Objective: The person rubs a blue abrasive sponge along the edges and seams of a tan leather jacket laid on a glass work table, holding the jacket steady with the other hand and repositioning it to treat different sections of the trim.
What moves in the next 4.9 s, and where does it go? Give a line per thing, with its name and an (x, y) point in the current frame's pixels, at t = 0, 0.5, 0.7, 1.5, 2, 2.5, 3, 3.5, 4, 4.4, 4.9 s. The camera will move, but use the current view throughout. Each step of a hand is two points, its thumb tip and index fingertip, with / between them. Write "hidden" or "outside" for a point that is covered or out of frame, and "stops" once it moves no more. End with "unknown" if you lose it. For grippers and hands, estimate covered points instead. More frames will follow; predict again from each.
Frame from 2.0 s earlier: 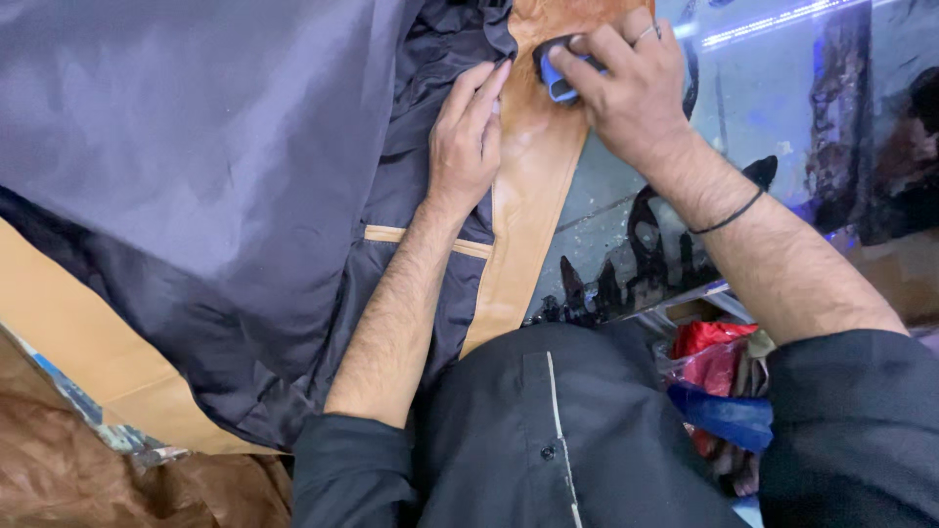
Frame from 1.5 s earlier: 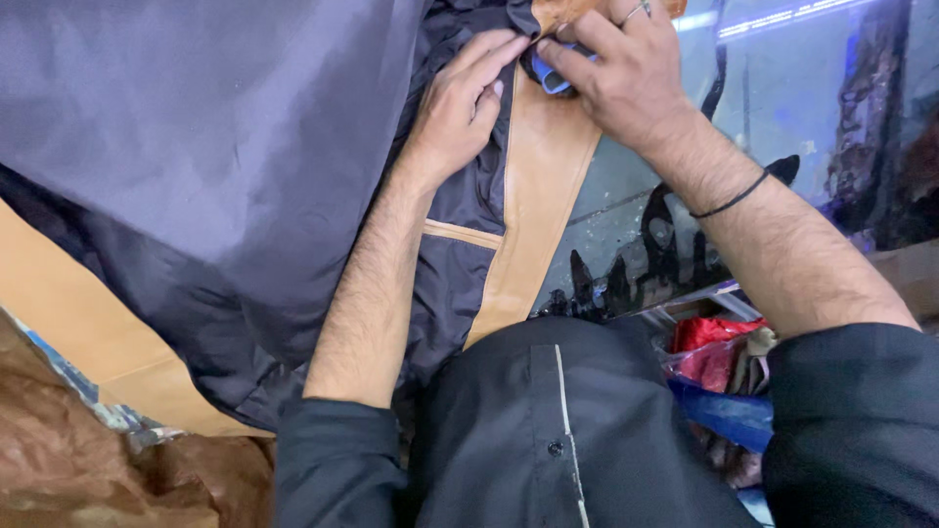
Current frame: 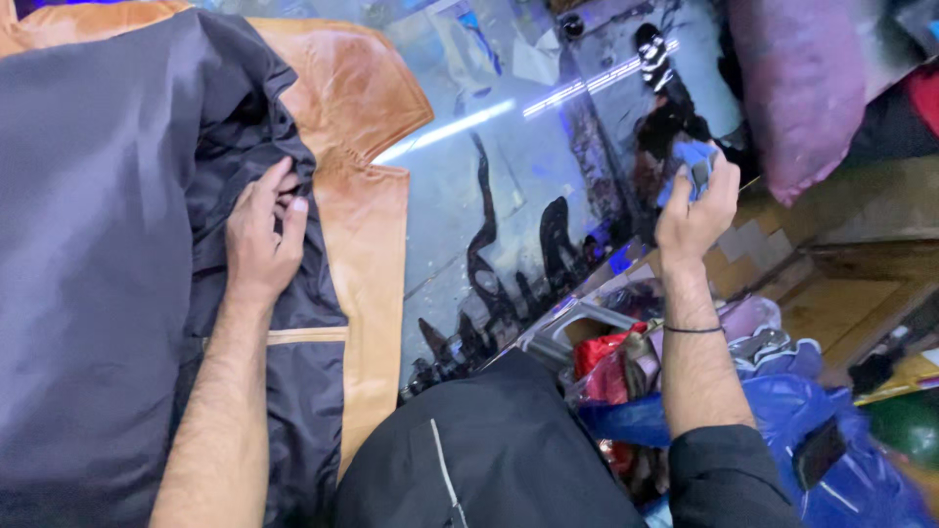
blue sponge pad with dark stained face: (690, 167) (696, 64) (705, 69) (703, 126) (658, 180) (623, 212) (614, 224) (617, 226) (604, 208) (625, 210) (761, 130)
tan leather jacket with dark lining: (169, 279) (185, 271) (186, 276) (202, 261) (192, 227) stops
left hand: (300, 199)/(285, 161) (320, 198)/(297, 161) (324, 203)/(302, 164) (321, 82)/(287, 32) (545, 171)/(511, 134) (613, 238)/(579, 219) (612, 243)/(587, 219) (623, 246)/(601, 219) (601, 221)/(572, 210) (617, 250)/(585, 213) (423, 219)/(398, 187)
right hand: (670, 170)/(690, 148) (697, 61)/(710, 48) (702, 63)/(713, 52) (701, 128)/(711, 109) (670, 178)/(681, 162) (644, 216)/(656, 203) (643, 228)/(649, 219) (642, 224)/(650, 217) (623, 224)/(619, 204) (635, 204)/(625, 192) (748, 135)/(756, 125)

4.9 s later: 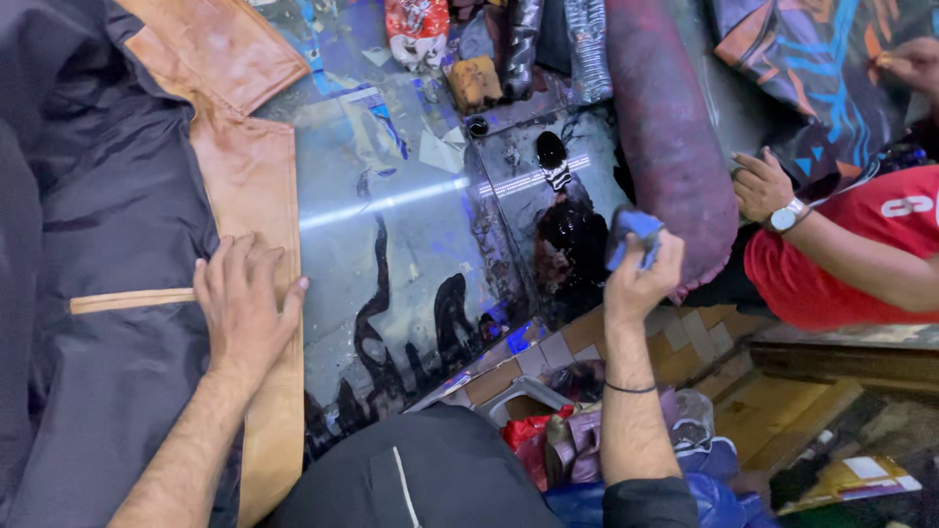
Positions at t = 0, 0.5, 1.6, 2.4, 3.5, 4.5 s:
blue sponge pad with dark stained face: (634, 238) (569, 223) (592, 218) (567, 284) (492, 262) (313, 212)
tan leather jacket with dark lining: (110, 264) (110, 264) (110, 264) (110, 264) outside outside
left hand: (308, 286)/(285, 254) (301, 287)/(280, 262) (295, 281)/(276, 241) (311, 277)/(282, 230) (215, 300)/(183, 283) (189, 285)/(165, 269)
right hand: (624, 241)/(630, 233) (582, 223)/(590, 216) (583, 223)/(597, 219) (567, 280)/(579, 267) (502, 259)/(500, 239) (334, 210)/(320, 188)

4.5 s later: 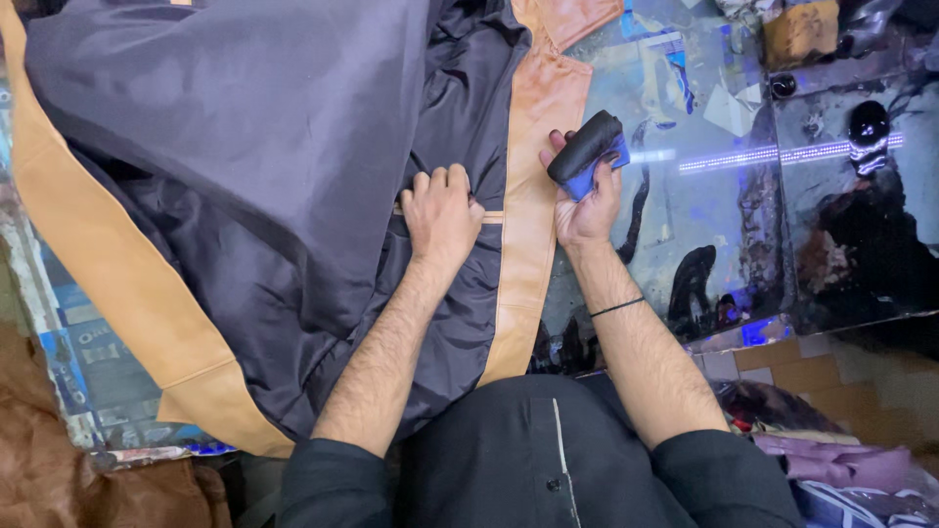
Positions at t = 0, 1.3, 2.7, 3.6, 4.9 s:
blue sponge pad with dark stained face: (588, 154) (593, 193) (590, 191) (622, 168) (544, 107)
tan leather jacket with dark lining: (293, 183) (307, 199) (315, 214) (323, 211) (326, 221)
left hand: (474, 202)/(462, 185) (506, 221)/(494, 206) (502, 191)/(509, 183) (503, 179)/(484, 177) (486, 182)/(485, 148)
right hand: (614, 155)/(599, 132) (619, 199)/(588, 178) (614, 193)/(589, 169) (628, 167)/(628, 141) (556, 136)/(535, 121)

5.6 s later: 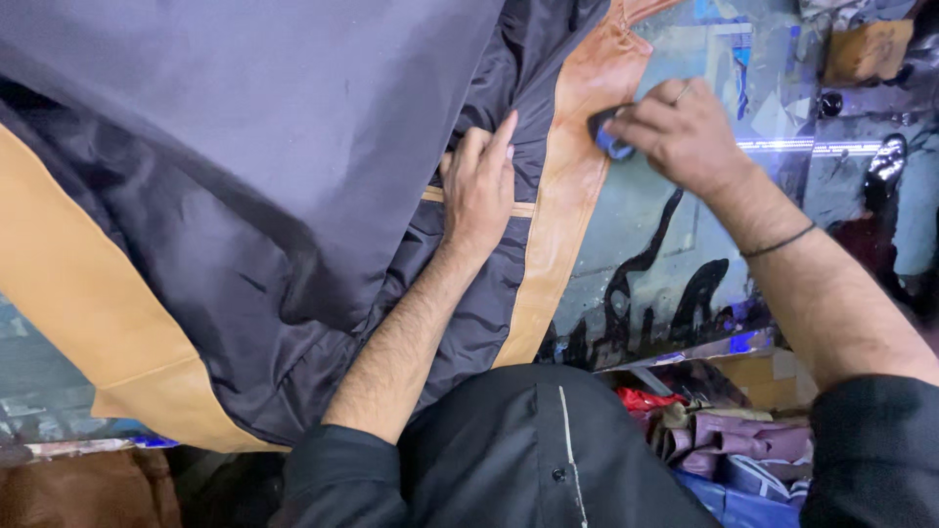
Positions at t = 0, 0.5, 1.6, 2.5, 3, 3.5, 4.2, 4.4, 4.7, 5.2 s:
blue sponge pad with dark stained face: (612, 132) (594, 166) (664, 158) (587, 191) (589, 184) (603, 159) (545, 225) (550, 164) (561, 197) (546, 236)
tan leather jacket with dark lining: (308, 176) (303, 177) (302, 179) (473, 124) (420, 120) (314, 181) (321, 211) (322, 214) (317, 213) (306, 197)
left hand: (510, 154)/(515, 116) (517, 156)/(505, 137) (521, 227)/(512, 204) (527, 214)/(503, 201) (501, 193)/(485, 192) (500, 184)/(498, 172) (509, 187)/(508, 180) (507, 186)/(509, 179) (516, 199)/(505, 186) (513, 210)/(518, 184)
right hand: (654, 124)/(628, 116) (634, 156)/(609, 144) (676, 171)/(667, 151) (600, 188)/(611, 155) (604, 174)/(608, 145) (613, 169)/(617, 141) (567, 212)/(539, 200) (563, 201)/(536, 190) (577, 221)/(548, 210) (564, 254)/(538, 240)

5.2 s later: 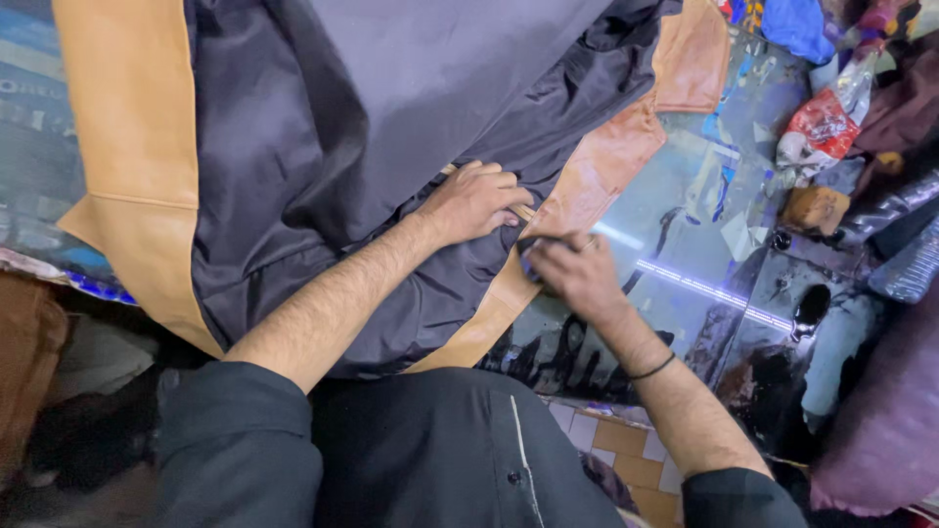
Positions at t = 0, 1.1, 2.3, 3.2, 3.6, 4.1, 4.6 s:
blue sponge pad with dark stained face: (534, 257) (497, 318) (544, 234) (518, 252) (600, 166) (523, 284) (650, 146)
tan leather jacket with dark lining: (352, 139) (343, 144) (370, 85) (383, 67) (392, 63) (386, 62) (391, 74)
left hand: (514, 226)/(527, 205) (459, 308)/(512, 226) (496, 214)/(503, 210) (492, 215)/(499, 211) (492, 216)/(497, 211) (493, 215)/(499, 212) (490, 218)/(509, 204)
right hand: (543, 278)/(526, 257) (515, 329)/(498, 308) (549, 256)/(539, 237) (547, 249)/(540, 235) (587, 191)/(584, 175) (547, 276)/(535, 258) (673, 156)/(667, 132)

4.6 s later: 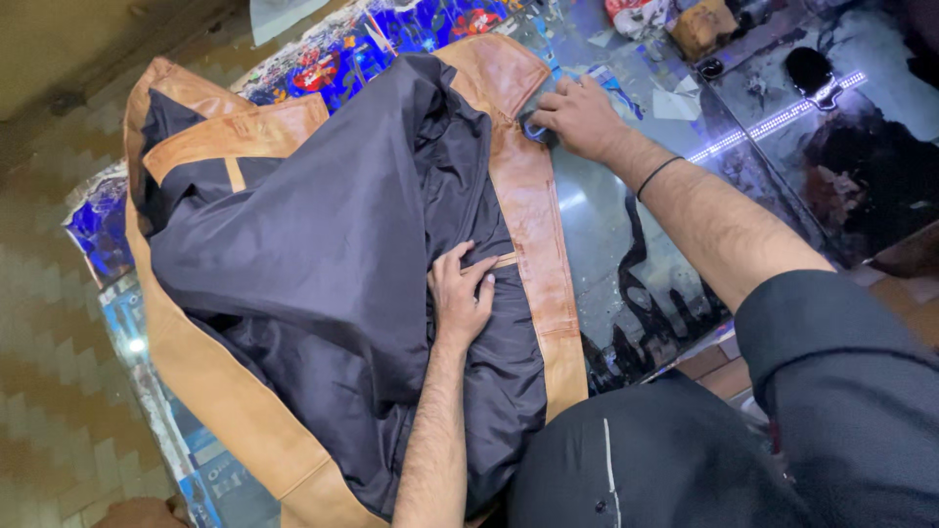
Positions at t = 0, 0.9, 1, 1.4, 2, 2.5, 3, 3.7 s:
blue sponge pad with dark stained face: (537, 126) (726, 217) (726, 217) (729, 219) (726, 214) stops
tan leather jacket with dark lining: (352, 271) (360, 221) (363, 215) (361, 216) (331, 251) (327, 259) (311, 261) (311, 275)
left hand: (493, 279)/(493, 258) (471, 163)/(454, 133) (466, 140)/(449, 111) (447, 94)/(437, 67) (509, 333)/(476, 313) (383, 308)/(351, 292) (494, 270)/(484, 247) (498, 273)/(492, 258)
right hand: (558, 115)/(536, 108) (730, 206)/(733, 196) (732, 208)/(733, 198) (733, 214)/(735, 205) (731, 208)/(734, 202) (735, 194)/(735, 186) (730, 199)/(734, 191) (731, 203)/(733, 196)

